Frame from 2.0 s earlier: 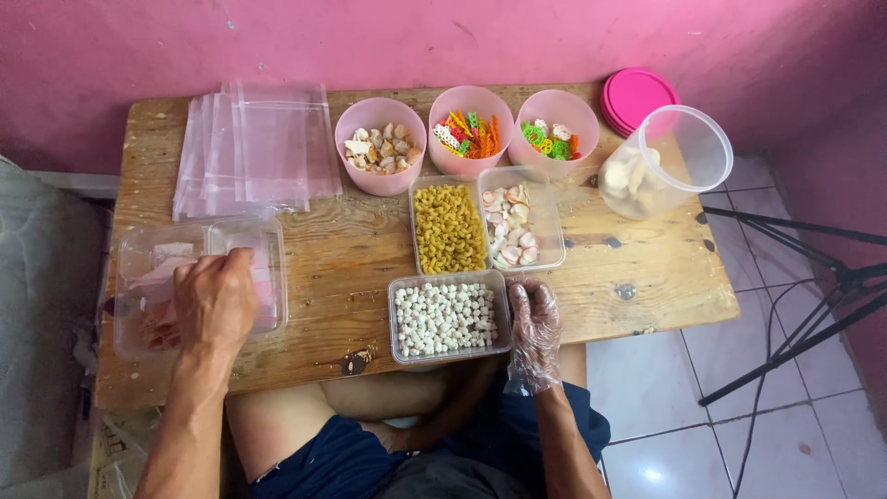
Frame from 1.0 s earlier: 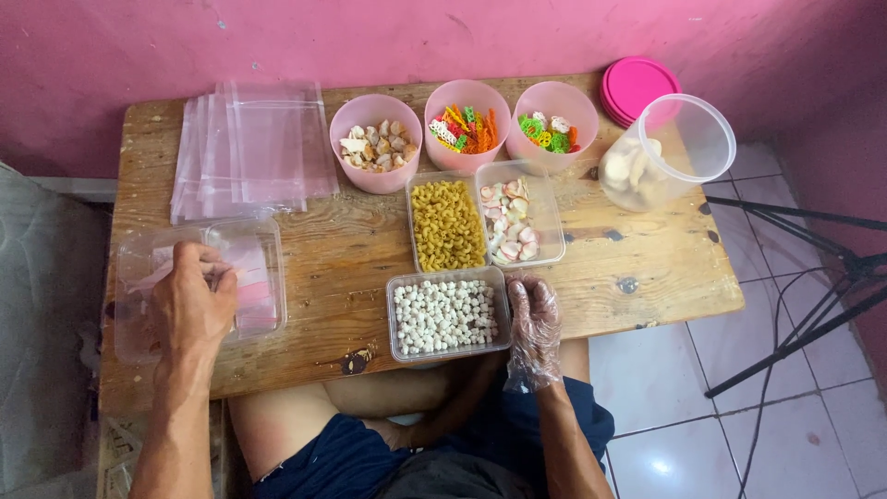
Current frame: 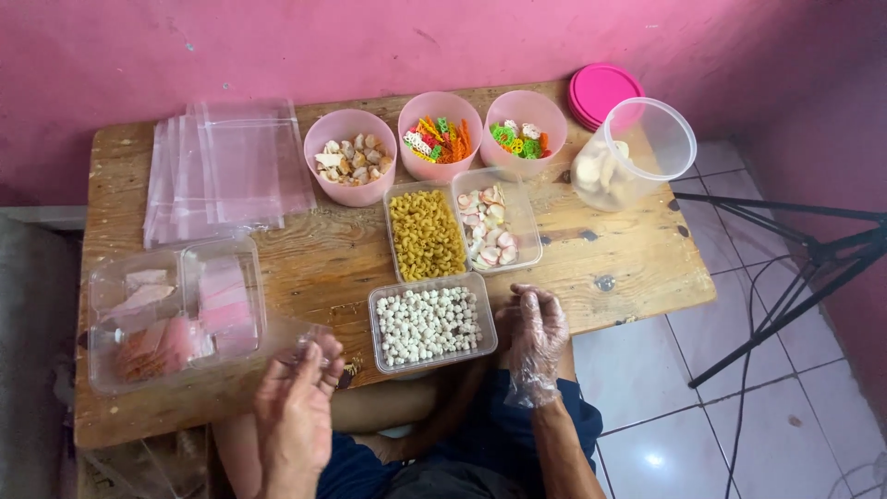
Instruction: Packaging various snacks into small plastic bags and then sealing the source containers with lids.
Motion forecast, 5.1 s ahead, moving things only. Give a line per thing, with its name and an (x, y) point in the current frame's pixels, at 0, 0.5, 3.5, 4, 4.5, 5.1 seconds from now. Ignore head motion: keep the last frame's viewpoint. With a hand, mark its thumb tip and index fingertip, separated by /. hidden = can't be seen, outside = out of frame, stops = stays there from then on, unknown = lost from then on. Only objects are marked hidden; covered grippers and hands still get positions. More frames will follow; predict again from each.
small clear plastic bag: (299, 342) (396, 354) hidden (300, 306) hidden hidden
round pink lid: (607, 96) (607, 96) (661, 50) (449, 182) (375, 233) (543, 111)
left hand: (316, 356)/(315, 349) (407, 371)/(406, 371) unknown
right hand: (526, 295)/(521, 294) (455, 362)/(461, 370) (672, 66)/(677, 73) (482, 169)/(484, 162) (409, 214)/(420, 219) (488, 150)/(481, 146)

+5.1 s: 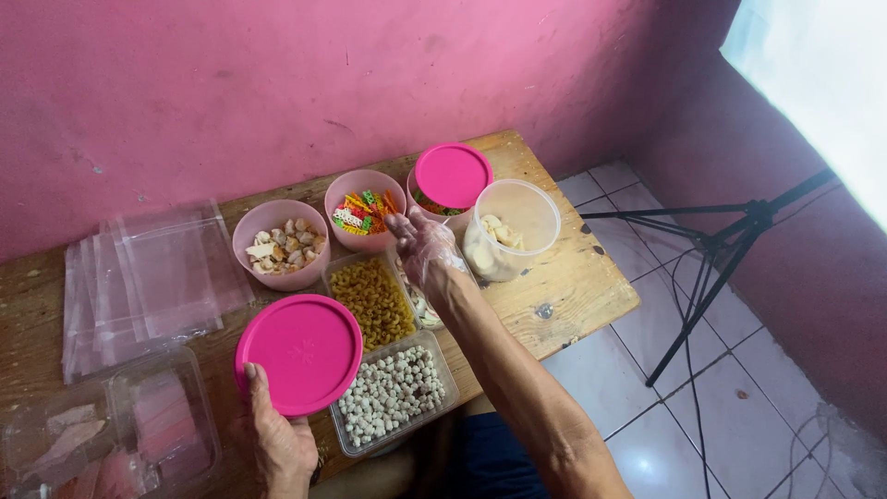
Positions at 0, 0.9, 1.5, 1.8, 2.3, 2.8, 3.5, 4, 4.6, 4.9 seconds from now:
round pink lid: (299, 353) (315, 347) (333, 340) (330, 340) (368, 199) stops
round pink lid: hidden hidden hidden hidden (332, 342) (325, 341) (278, 236) stops
round pink lid: hidden hidden hidden hidden hidden (270, 363) (290, 355) (311, 358) (530, 215) (515, 215)
left hand: (250, 371)/(256, 351) (240, 370)/(261, 343) (253, 363)/(275, 336) (254, 365)/(291, 331) (255, 365)/(285, 336) (243, 370)/(272, 349) (247, 379)/(249, 375) (257, 375)/(267, 364) (243, 416)/(255, 404) (252, 425)/(259, 413)
right hand: (413, 217)/(406, 213) (398, 191)/(418, 208) (355, 309)/(369, 298) (355, 289)/(364, 283) (389, 223)/(388, 224) (343, 307)/(346, 308) (307, 249)/(324, 252) (327, 330)/(338, 327) (556, 207)/(564, 195) (548, 208)/(551, 198)

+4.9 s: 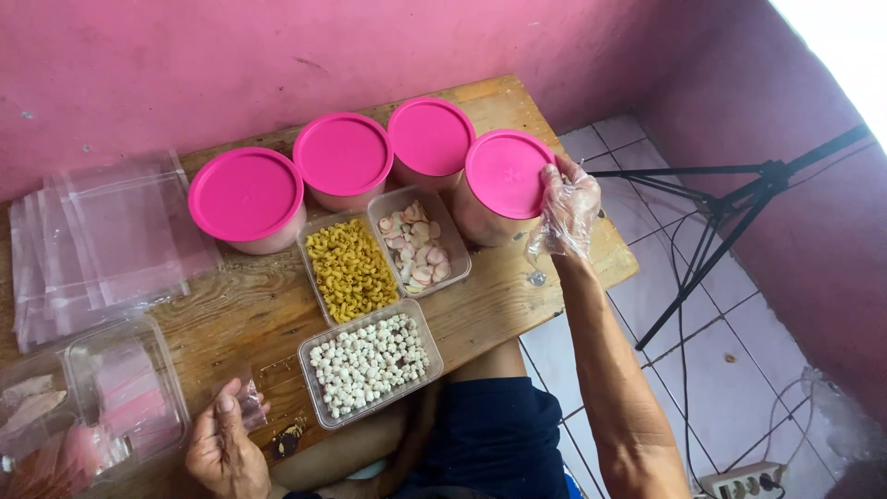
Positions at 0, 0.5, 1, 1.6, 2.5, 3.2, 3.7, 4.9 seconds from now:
small clear plastic bag: (247, 403) (279, 428) (380, 447) (377, 437) (362, 453) (356, 459) (368, 462) (369, 465)
left hand: (222, 399)/(232, 384) (280, 420)/(269, 404) (386, 459)/(339, 406) (372, 446)/(364, 433) (358, 443)/(340, 422) (360, 450)/(341, 422) (374, 460)/(359, 432) (385, 460)/(373, 440)
right hand: (548, 168)/(552, 157) (477, 271)/(480, 264) (381, 437)/(391, 455) (385, 455)/(395, 458) (385, 459)/(388, 467) (419, 421)/(399, 428) (391, 456)/(400, 468) (390, 465)/(399, 475)

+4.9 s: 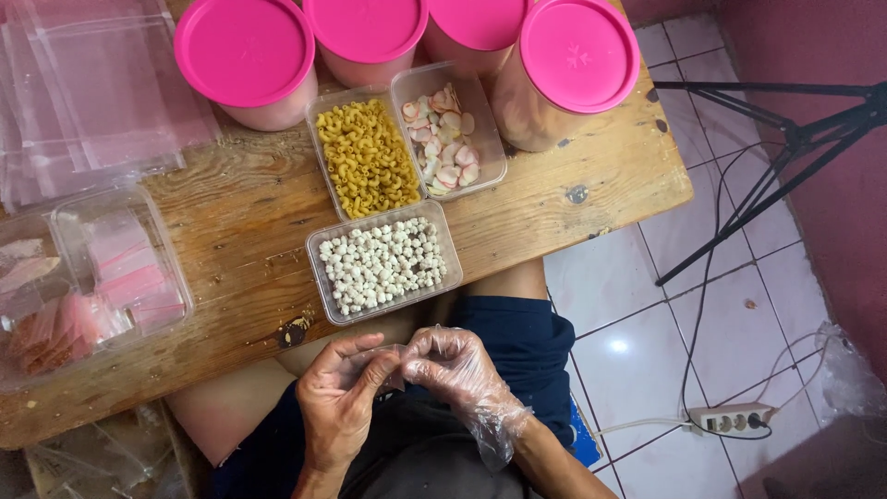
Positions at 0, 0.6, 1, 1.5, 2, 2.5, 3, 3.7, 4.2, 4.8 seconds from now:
small clear plastic bag: (377, 363) (379, 363) (377, 362) (381, 346) (386, 339) (383, 351) (392, 339) (392, 345) (388, 338) (386, 372)
left hand: (394, 360)/(382, 339) (392, 359)/(382, 340) (392, 359)/(365, 324) (396, 369)/(362, 330) (395, 365)/(364, 326) (395, 369)/(372, 338) (402, 376)/(375, 336) (399, 371)/(381, 365) (402, 375)/(394, 377) (399, 393)/(351, 321)
right hand: (400, 366)/(409, 376) (397, 364)/(404, 370) (401, 354)/(407, 371) (404, 350)/(410, 368) (403, 350)/(407, 368) (393, 373)/(406, 372) (408, 355)/(407, 370) (411, 356)/(417, 366) (415, 359)/(414, 364) (423, 365)/(418, 366)

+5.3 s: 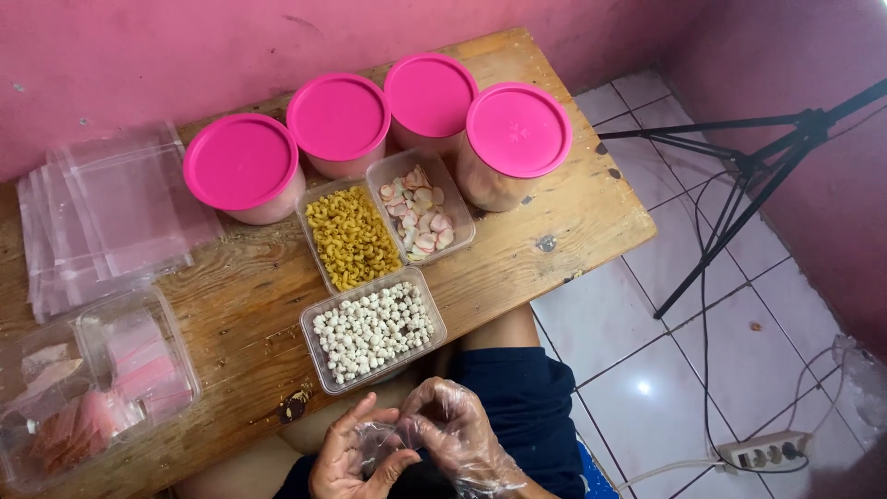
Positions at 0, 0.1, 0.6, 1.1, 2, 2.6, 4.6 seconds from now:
small clear plastic bag: (380, 439) (380, 444) (382, 464) (378, 460) (375, 442) (376, 466) (336, 393)
left hand: (418, 453)/(371, 401) (415, 458)/(380, 409) (414, 466)/(395, 435) (409, 462)/(393, 422) (382, 429)/(366, 393) (339, 431)/(370, 426) (305, 361)/(328, 354)
right hand: (399, 421)/(409, 421) (399, 425)/(403, 427) (391, 446)/(411, 443) (400, 490)/(390, 461) (381, 487)/(367, 468) outside/(331, 475) (411, 428)/(411, 425)

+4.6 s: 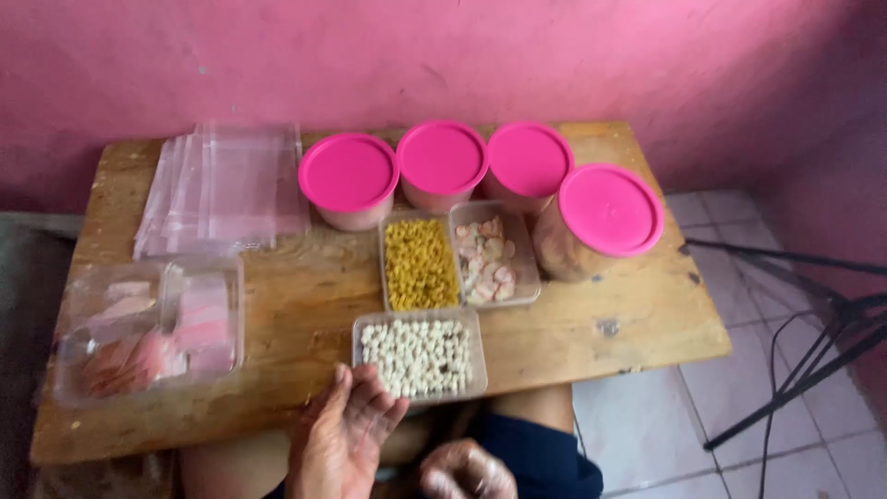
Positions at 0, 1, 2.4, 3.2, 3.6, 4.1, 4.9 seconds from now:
small clear plastic bag: (363, 413) (385, 445) (373, 481) (325, 421) (321, 399) (327, 413) (374, 393)
left hand: (344, 370)/(367, 371) (412, 460)/(390, 391) (403, 493)/(400, 440) (356, 434)/(339, 389) (350, 405)/(330, 364) (359, 422)/(341, 379) (391, 407)/(382, 370)
right hand: (428, 476)/(427, 473) (412, 464)/(411, 481) (394, 474)/(400, 491) (492, 399)/(476, 382) (501, 358)/(511, 346) (482, 357)/(486, 350) (486, 366)/(484, 362)

